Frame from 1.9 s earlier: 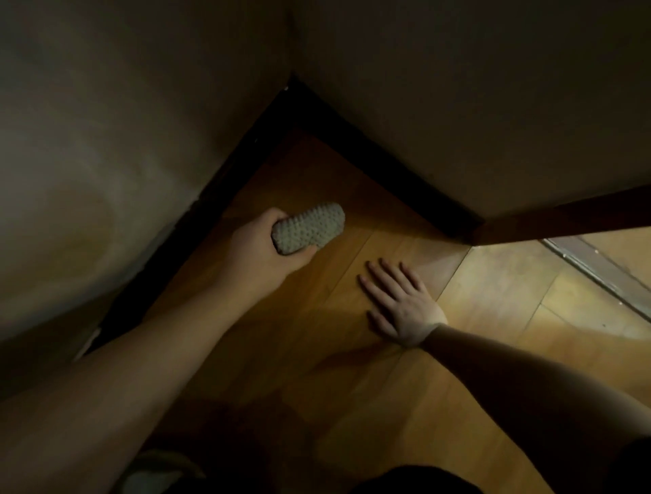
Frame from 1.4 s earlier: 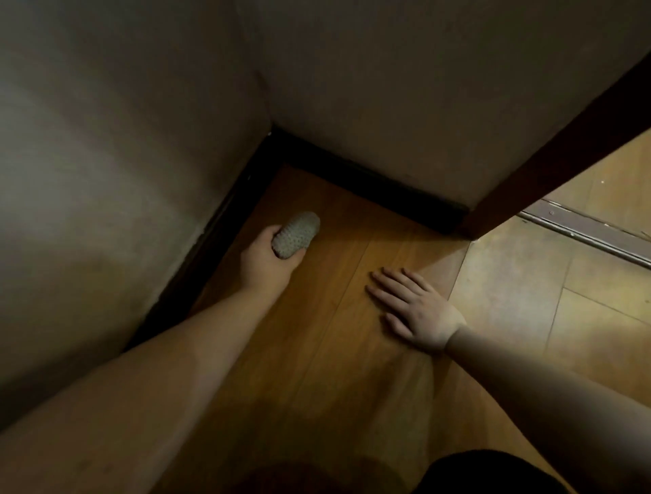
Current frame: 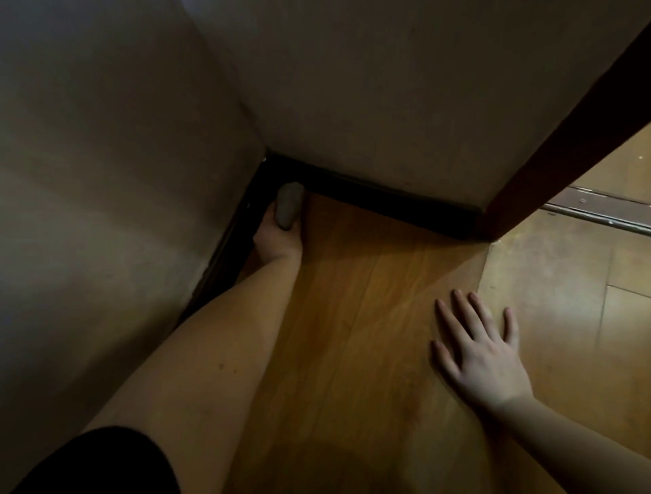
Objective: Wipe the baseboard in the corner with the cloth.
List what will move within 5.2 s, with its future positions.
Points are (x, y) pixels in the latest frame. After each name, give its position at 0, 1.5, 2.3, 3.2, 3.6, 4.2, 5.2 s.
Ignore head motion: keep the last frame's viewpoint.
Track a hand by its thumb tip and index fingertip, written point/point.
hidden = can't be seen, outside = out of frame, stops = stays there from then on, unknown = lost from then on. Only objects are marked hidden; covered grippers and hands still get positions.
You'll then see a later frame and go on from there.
grey textured cloth: (289, 204) (389, 235) (474, 260) (287, 181) (332, 193) (450, 228) (302, 197)
left hand: (294, 212)/(279, 200) (398, 251)/(379, 232) (470, 281)/(463, 244) (294, 194)/(280, 180) (342, 205)/(322, 192) (464, 245)/(441, 226) (309, 211)/(292, 190)
right hand: (436, 341)/(444, 301) (475, 339)/(486, 298) (509, 366)/(517, 323) (513, 369)/(520, 326) (513, 368)/(519, 325) (511, 365)/(518, 323) (447, 335)/(449, 297)

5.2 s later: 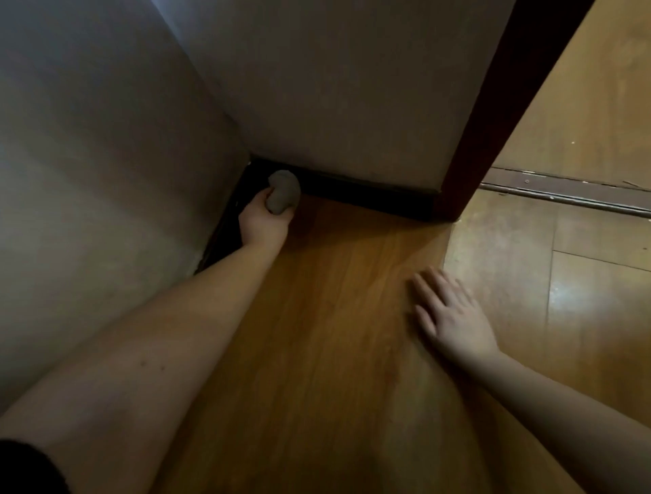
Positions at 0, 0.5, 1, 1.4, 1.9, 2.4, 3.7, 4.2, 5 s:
grey textured cloth: (284, 191) (260, 167) (322, 184) (399, 201) (387, 187) (382, 194) (437, 201) (385, 262) (428, 275)
left hand: (291, 203)/(274, 186) (262, 180)/(251, 165) (333, 195)/(314, 183) (407, 214)/(388, 193) (396, 195)/(378, 178) (395, 204)/(374, 185) (449, 216)/(433, 194) (389, 279)/(382, 251) (424, 280)/(416, 247)
right hand: (417, 303)/(419, 271) (373, 303)/(374, 270) (371, 307)/(373, 268) (382, 310)/(377, 272) (427, 310)/(430, 278) (428, 310)/(431, 278) (430, 311)/(431, 281) (428, 306)/(431, 274) (443, 248)/(427, 260)

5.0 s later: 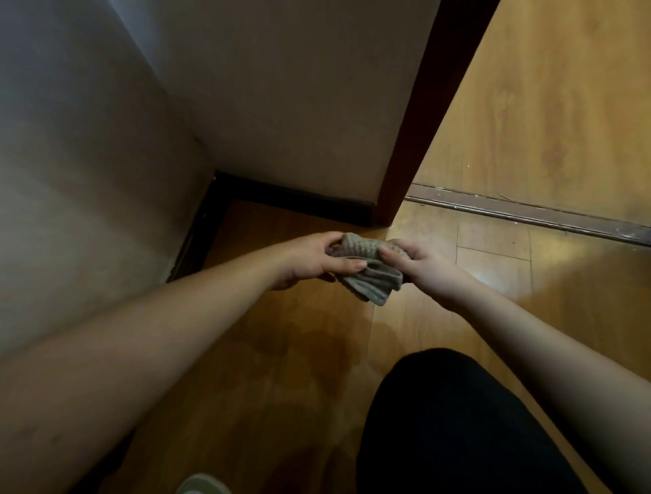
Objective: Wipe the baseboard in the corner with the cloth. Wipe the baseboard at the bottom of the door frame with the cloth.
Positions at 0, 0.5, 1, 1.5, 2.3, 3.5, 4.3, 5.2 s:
grey textured cloth: (368, 266) (315, 264) (309, 273) (295, 277) (337, 245) (434, 306) (292, 325) hidden
left hand: (365, 269)/(360, 247) (308, 268)/(306, 231) (274, 231)/(298, 228) (289, 274)/(292, 251) (313, 239)/(332, 222) (437, 339)/(434, 292) (299, 374)/(298, 314) unknown
right hand: (377, 246)/(367, 256) (325, 251)/(316, 236) (310, 240)/(309, 241) (320, 271)/(321, 264) (357, 253)/(341, 226) (438, 331)/(434, 285) (282, 367)/(299, 300) unknown

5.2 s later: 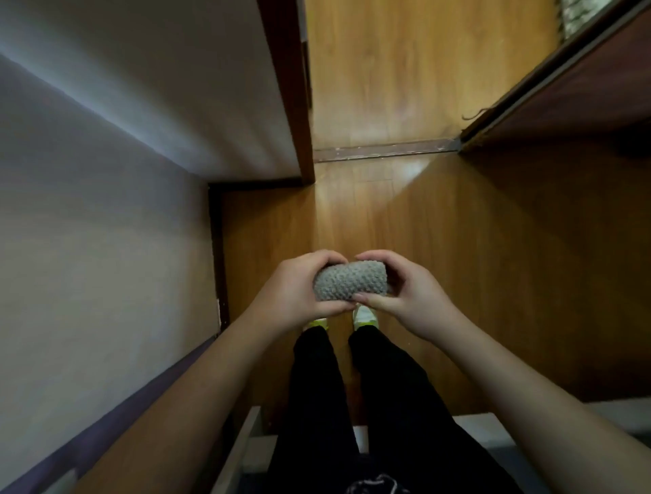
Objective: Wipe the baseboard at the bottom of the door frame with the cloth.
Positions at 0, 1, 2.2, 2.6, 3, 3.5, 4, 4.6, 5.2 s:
grey textured cloth: (351, 280) outside outside outside outside outside outside outside outside
left hand: (354, 307)/(350, 264) outside outside outside outside outside outside outside (608, 209)/(624, 183)
right hand: (355, 298)/(355, 259) outside outside outside outside outside outside outside outside

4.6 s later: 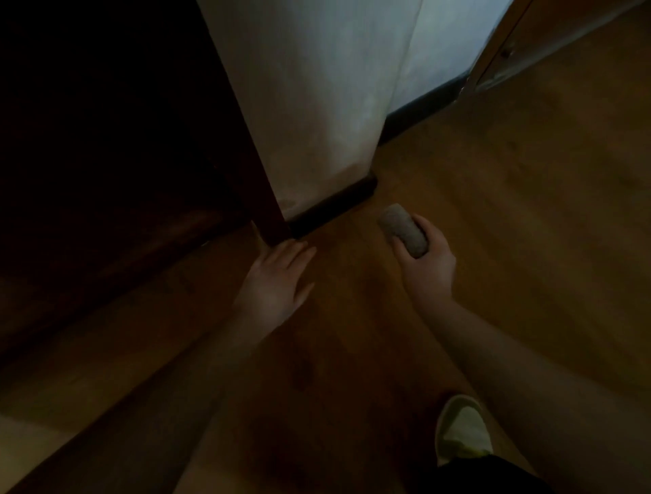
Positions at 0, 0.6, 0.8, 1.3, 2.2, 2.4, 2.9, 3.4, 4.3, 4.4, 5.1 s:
grey textured cloth: (405, 229) (373, 186) (347, 200) (308, 233) (337, 218) (303, 239) (383, 216) (348, 216) (374, 253) (391, 256) (442, 252)
left hand: (315, 281)/(313, 244) (312, 333)/(311, 276) (313, 330)/(295, 280) (297, 344)/(294, 285) (299, 342)/(294, 284) (299, 343)/(295, 285) (298, 343)/(295, 284) (299, 342)/(294, 284) (311, 321)/(308, 275) (321, 309)/(321, 265) (372, 256)/(378, 228)
right hand: (394, 238)/(414, 213) (369, 195)/(382, 174) (341, 209)/(354, 187) (310, 246)/(314, 220) (333, 225)/(346, 207) (297, 247)/(310, 227) (377, 226)/(392, 208) (340, 227)/(355, 206) (368, 260)/(382, 239) (384, 263)/(401, 244) (435, 257)/(455, 245)

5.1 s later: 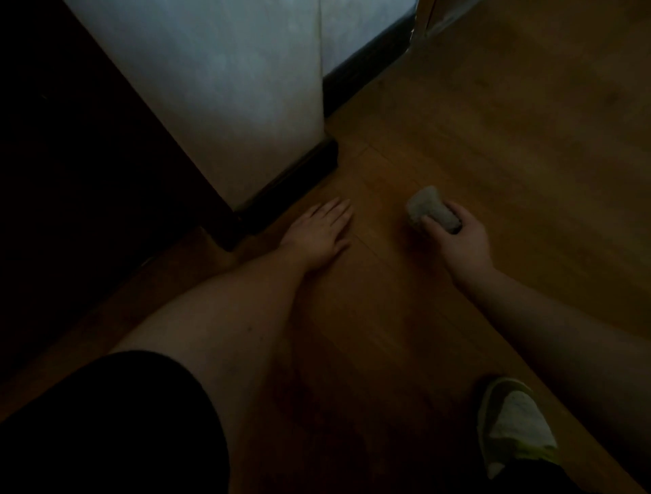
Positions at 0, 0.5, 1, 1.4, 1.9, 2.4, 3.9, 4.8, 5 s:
grey textured cloth: (431, 210) (438, 187) (414, 79) (418, 48) (353, 106) (325, 124) (321, 107) (360, 55) (322, 88)
left hand: (351, 236)/(352, 202) (372, 207)/(376, 177) (367, 210)/(373, 181) (367, 210)/(374, 181) (365, 211)/(372, 183) (351, 236)/(354, 208) (355, 220)/(350, 221) (360, 216)/(368, 194) (353, 227)/(348, 223)
right hand: (424, 216)/(445, 200) (432, 191)/(449, 177) (410, 86)/(426, 72) (410, 55)/(426, 42) (349, 117)/(354, 100) (322, 132)/(325, 122) (322, 120)/(322, 103) (354, 70)/(363, 51) (321, 105)/(323, 88)

